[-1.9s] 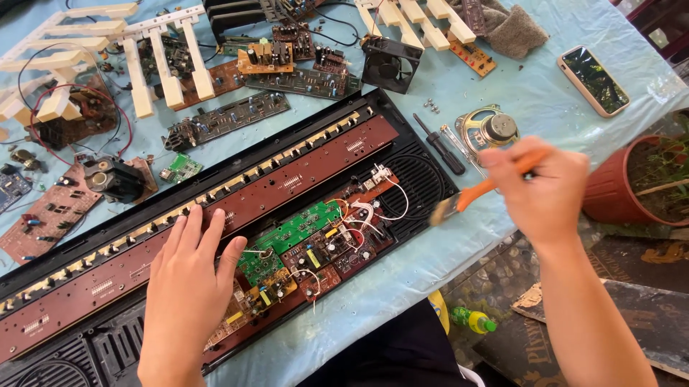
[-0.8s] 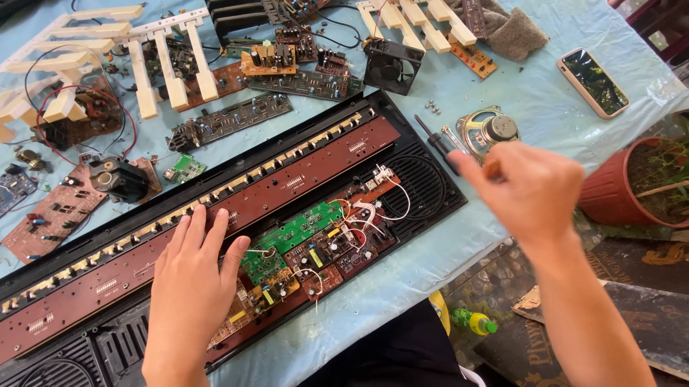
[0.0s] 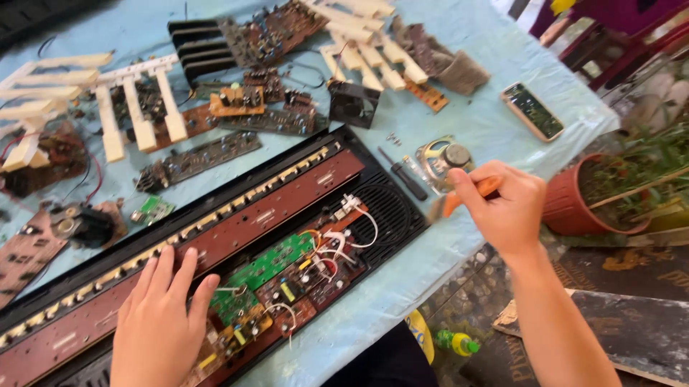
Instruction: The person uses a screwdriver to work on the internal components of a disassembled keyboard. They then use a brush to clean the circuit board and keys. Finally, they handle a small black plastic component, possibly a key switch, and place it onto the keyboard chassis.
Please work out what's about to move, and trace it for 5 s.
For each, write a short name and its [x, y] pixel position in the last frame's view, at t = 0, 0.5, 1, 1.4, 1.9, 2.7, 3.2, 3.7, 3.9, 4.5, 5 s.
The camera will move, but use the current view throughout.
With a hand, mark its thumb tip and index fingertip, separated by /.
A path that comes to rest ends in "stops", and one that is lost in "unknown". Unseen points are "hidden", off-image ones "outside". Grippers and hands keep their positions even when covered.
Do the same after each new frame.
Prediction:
orange-handled paintbrush: [463, 195] [459, 204] [467, 195] [464, 202] [457, 203] [426, 195] [385, 161] [418, 114] [438, 117] [471, 136] [471, 136]
right hand: [454, 168]/[463, 199] [463, 174]/[455, 187] [460, 171]/[460, 189] [476, 168]/[469, 183] [474, 171]/[476, 187] [453, 157]/[451, 172] [421, 132]/[423, 144] [461, 102]/[459, 99] [478, 110]/[480, 108] [471, 133]/[485, 130] [426, 130]/[428, 130]

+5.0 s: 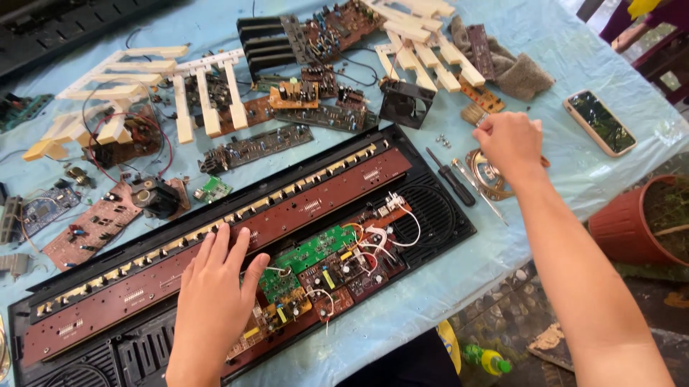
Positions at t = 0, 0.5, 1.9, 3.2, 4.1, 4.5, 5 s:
right hand: [477, 132]/[480, 133] [470, 124]/[475, 132] [357, 372]/[363, 371] [278, 260]/[283, 247] [276, 246]/[276, 231] [291, 241]/[286, 225] [287, 246]/[281, 239]

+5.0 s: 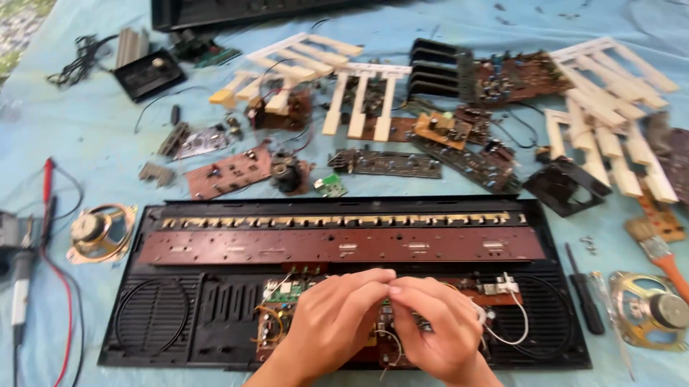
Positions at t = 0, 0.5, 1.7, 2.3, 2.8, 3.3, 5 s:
left hand: [375, 298]/[387, 288] [377, 303]/[378, 298] [380, 318]/[386, 309] [382, 320]/[388, 309] [384, 318]/[386, 307] [392, 321]/[396, 307] [141, 71]/[146, 58]
right hand: [397, 298]/[396, 289] [396, 297]/[399, 295] [403, 303]/[409, 301] [407, 302]/[412, 300] [409, 299]/[412, 299] [422, 297]/[428, 293] [427, 312]/[421, 293]

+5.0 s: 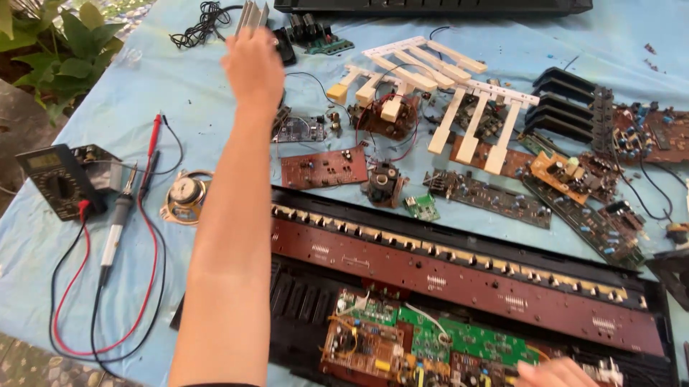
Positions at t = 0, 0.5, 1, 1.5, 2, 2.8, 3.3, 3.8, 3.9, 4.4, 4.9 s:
black plastic cover: [280, 47] [269, 46] [200, 4] [279, 230] outside [575, 320] [502, 268] [529, 257] [528, 255] [513, 262] [512, 261]
left hand: [268, 54]/[275, 42] [256, 78]/[254, 70] [195, 38]/[201, 46] [291, 136]/[312, 137] [466, 269]/[456, 268] [493, 279]/[495, 219] [459, 239]/[450, 213] [472, 255]/[463, 190] [469, 241]/[461, 187] [458, 230]/[452, 197] [457, 236]/[457, 197]

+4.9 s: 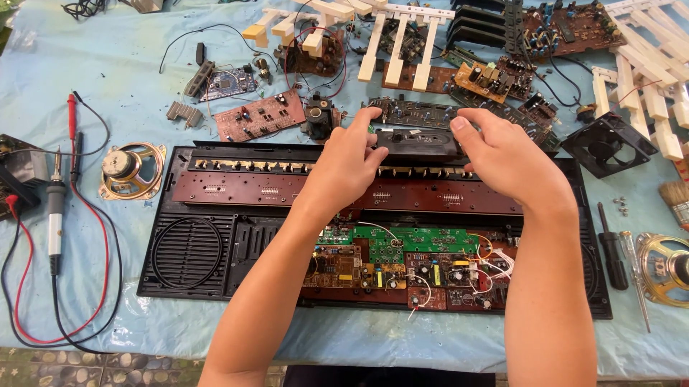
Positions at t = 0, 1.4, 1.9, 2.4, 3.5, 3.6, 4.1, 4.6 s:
black plastic cover: [416, 144] [416, 157] [416, 157] [418, 158] [443, 107] [439, 102] [433, 115] [404, 90]
left hand: [384, 149]/[380, 114] [389, 156]/[382, 125] [389, 153]/[384, 122] [386, 156]/[386, 139] [418, 139]/[411, 132] [425, 143]/[416, 135] [442, 159]/[419, 168] [401, 121]/[393, 178]
right hand: [457, 122]/[456, 118] [449, 140]/[452, 130] [451, 137]/[449, 126] [469, 127]/[464, 118] [446, 135]/[444, 130] [451, 128]/[446, 119] [460, 122]/[458, 136] [422, 164]/[440, 137]

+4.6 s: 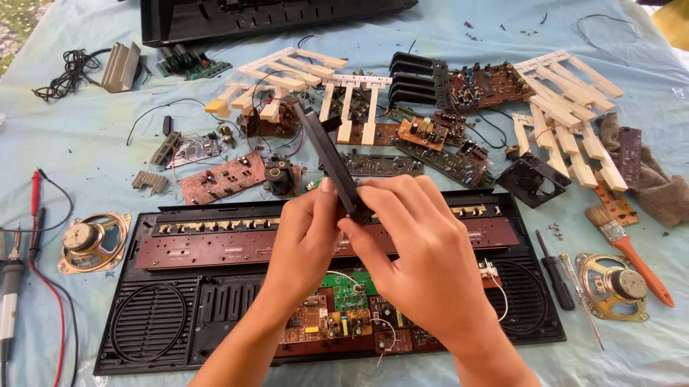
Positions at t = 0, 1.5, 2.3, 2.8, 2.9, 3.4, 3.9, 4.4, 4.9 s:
black plastic cover: [328, 161] [365, 201] [348, 182] [369, 207] [365, 209] [363, 209] [368, 200] [357, 204] [355, 203]
left hand: [332, 184]/[333, 233] [361, 235]/[340, 244] [351, 225]/[339, 230] [358, 243]/[348, 249] [368, 249]/[349, 248] [361, 247]/[330, 261] [371, 244]/[357, 230] [374, 239]/[344, 253] [372, 241]/[342, 249]
right hand: [346, 223]/[359, 199] [377, 214]/[407, 230] [371, 221]/[393, 221] [381, 219]/[415, 239] [382, 221]/[413, 238] [379, 222]/[407, 235] [380, 212]/[409, 228] [379, 212]/[401, 225] [378, 215]/[398, 222]

